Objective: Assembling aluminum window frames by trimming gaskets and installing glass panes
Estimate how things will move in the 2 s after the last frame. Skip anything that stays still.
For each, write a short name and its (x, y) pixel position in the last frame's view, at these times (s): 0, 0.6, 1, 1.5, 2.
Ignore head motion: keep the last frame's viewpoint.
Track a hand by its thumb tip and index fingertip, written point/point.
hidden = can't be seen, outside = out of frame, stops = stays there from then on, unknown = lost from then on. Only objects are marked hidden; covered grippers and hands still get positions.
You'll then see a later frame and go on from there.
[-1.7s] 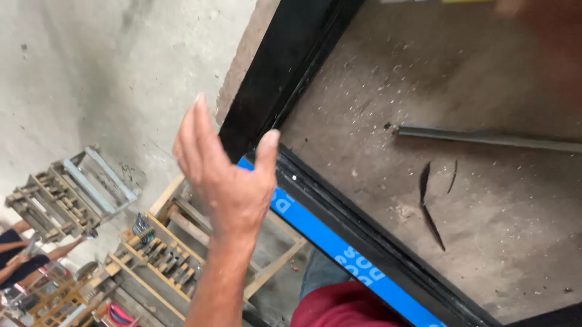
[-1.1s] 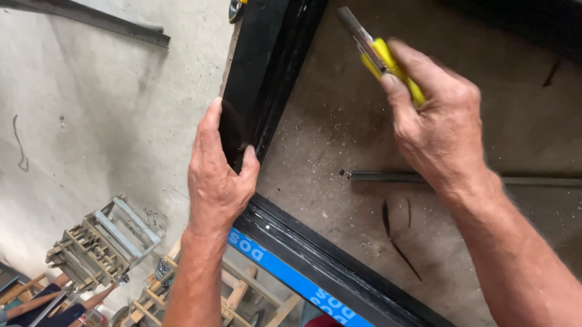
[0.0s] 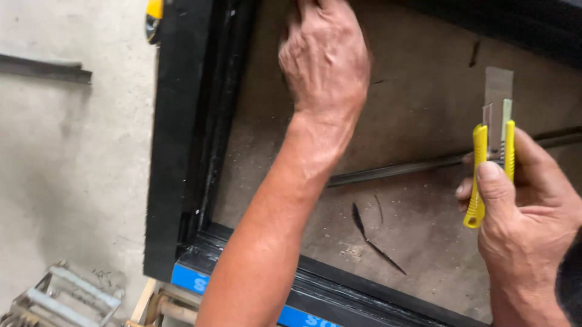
yellow utility knife: (492, 154) (499, 128) (367, 19) (396, 33) (396, 29)
left hand: (326, 20)/(324, 5) (361, 50)/outside (377, 110)/(359, 49) (387, 96)/(357, 35) (388, 95)/(357, 37)
right hand: (485, 159)/(501, 121) (492, 158)/(522, 114) (384, 63)/(366, 3) (406, 78)/(400, 18) (408, 73)/(397, 18)

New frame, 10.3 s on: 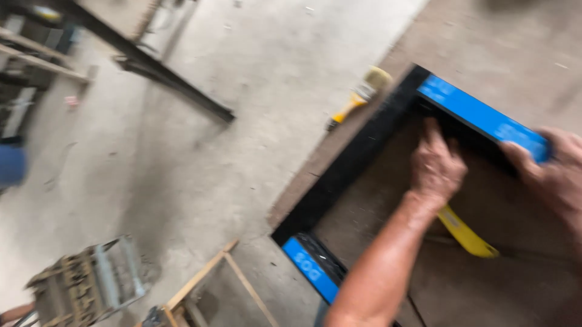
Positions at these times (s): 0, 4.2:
black aluminum window frame with blue tape: (459, 236) (407, 225)
left hand: (453, 142)/(429, 118) (337, 207)/(341, 187)
right hand: (509, 146)/(532, 134) (422, 270)/(421, 250)

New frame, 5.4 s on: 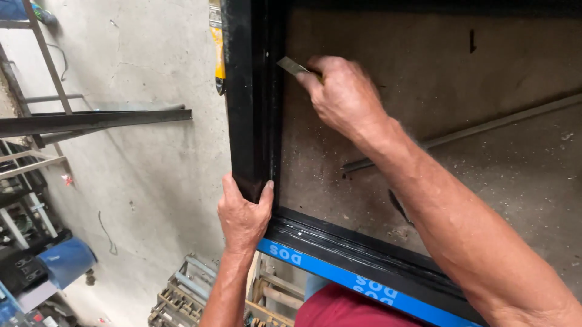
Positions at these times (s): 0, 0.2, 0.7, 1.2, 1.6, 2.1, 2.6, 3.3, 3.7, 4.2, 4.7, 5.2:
yellow utility knife: (312, 76) (303, 111) (325, 102) (300, 40) (303, 41) (305, 124) outside outside outside outside outside outside
black aluminum window frame with blue tape: (450, 136) (446, 137) (437, 129) (435, 136) (428, 128) (439, 136) (456, 152) (515, 163) (503, 177) (444, 148) (430, 143) (452, 139)
left hand: (270, 184)/(241, 177) (268, 186)/(242, 177) (254, 208)/(225, 197) (266, 197)/(244, 188) (269, 191)/(245, 179) (271, 186)/(229, 169) (495, 63)/(495, 31) outside outside outside outside outside
right hand: (299, 73)/(304, 83) (296, 114)/(312, 125) (307, 106)/(303, 112) (284, 32)/(300, 57) (281, 37)/(296, 51) (296, 126)/(300, 128) outside outside outside outside outside outside

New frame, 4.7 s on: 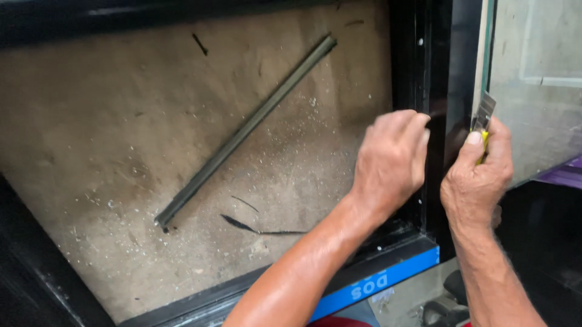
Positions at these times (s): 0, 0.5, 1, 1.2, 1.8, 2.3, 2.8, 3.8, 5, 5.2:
yellow utility knife: (480, 134) (480, 133) (479, 131) (478, 132) (479, 131) (478, 132) (481, 133) (464, 125) (475, 120) (477, 124)
black aluminum window frame with blue tape: (218, 145) (233, 132) (236, 133) (243, 129) (242, 138) (235, 143) (234, 178) (253, 161) (284, 171) (274, 191)
left hand: (422, 124)/(423, 117) (421, 76)/(423, 78) (418, 153)/(409, 159) (422, 121)/(408, 123) (421, 105)/(416, 109) (407, 189)/(396, 192) (437, 143)/(430, 134) (400, 158)/(393, 164) (421, 122)/(414, 86) (428, 69)/(420, 29)
right hand: (479, 137)/(482, 117) (478, 134)/(478, 116) (479, 132)/(478, 115) (479, 134)/(478, 116) (478, 135)/(479, 115) (477, 133)/(475, 117) (481, 137)/(487, 113) (461, 139)/(471, 115) (471, 128)/(478, 109) (475, 130)/(482, 108)

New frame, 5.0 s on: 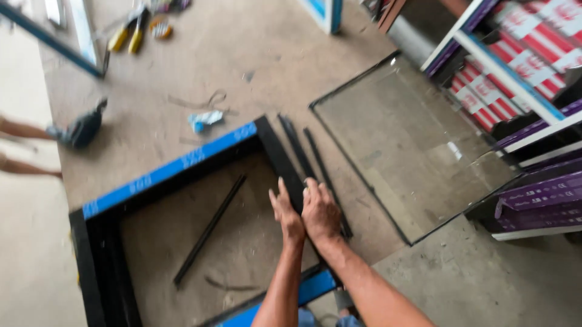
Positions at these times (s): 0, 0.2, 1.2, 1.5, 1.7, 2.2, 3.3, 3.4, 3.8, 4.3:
yellow utility knife: (307, 187) (306, 189) (310, 194) (310, 192) (309, 193) (308, 189) (361, 208) (352, 215) (351, 212) (351, 196)
black aluminum window frame with blue tape: (205, 238) (199, 248) (182, 249) (179, 246) (178, 246) (180, 236) (192, 237) (192, 237) (206, 232) (205, 235)
left hand: (292, 198)/(279, 182) (271, 174)/(267, 160) (273, 182)/(270, 172) (270, 161)/(270, 160) (268, 161)/(272, 162) (252, 164)/(256, 164) (285, 287)/(279, 267) (278, 275)/(276, 262) (325, 214)/(325, 209) (308, 164)/(304, 163)
right hand: (306, 191)/(307, 181) (305, 192)/(305, 180) (307, 191)/(305, 181) (308, 191)/(306, 182) (307, 191)/(306, 183) (304, 194)/(309, 184) (341, 208)/(360, 209) (339, 213)/(357, 211) (344, 212)/(350, 196) (353, 215)/(355, 193)

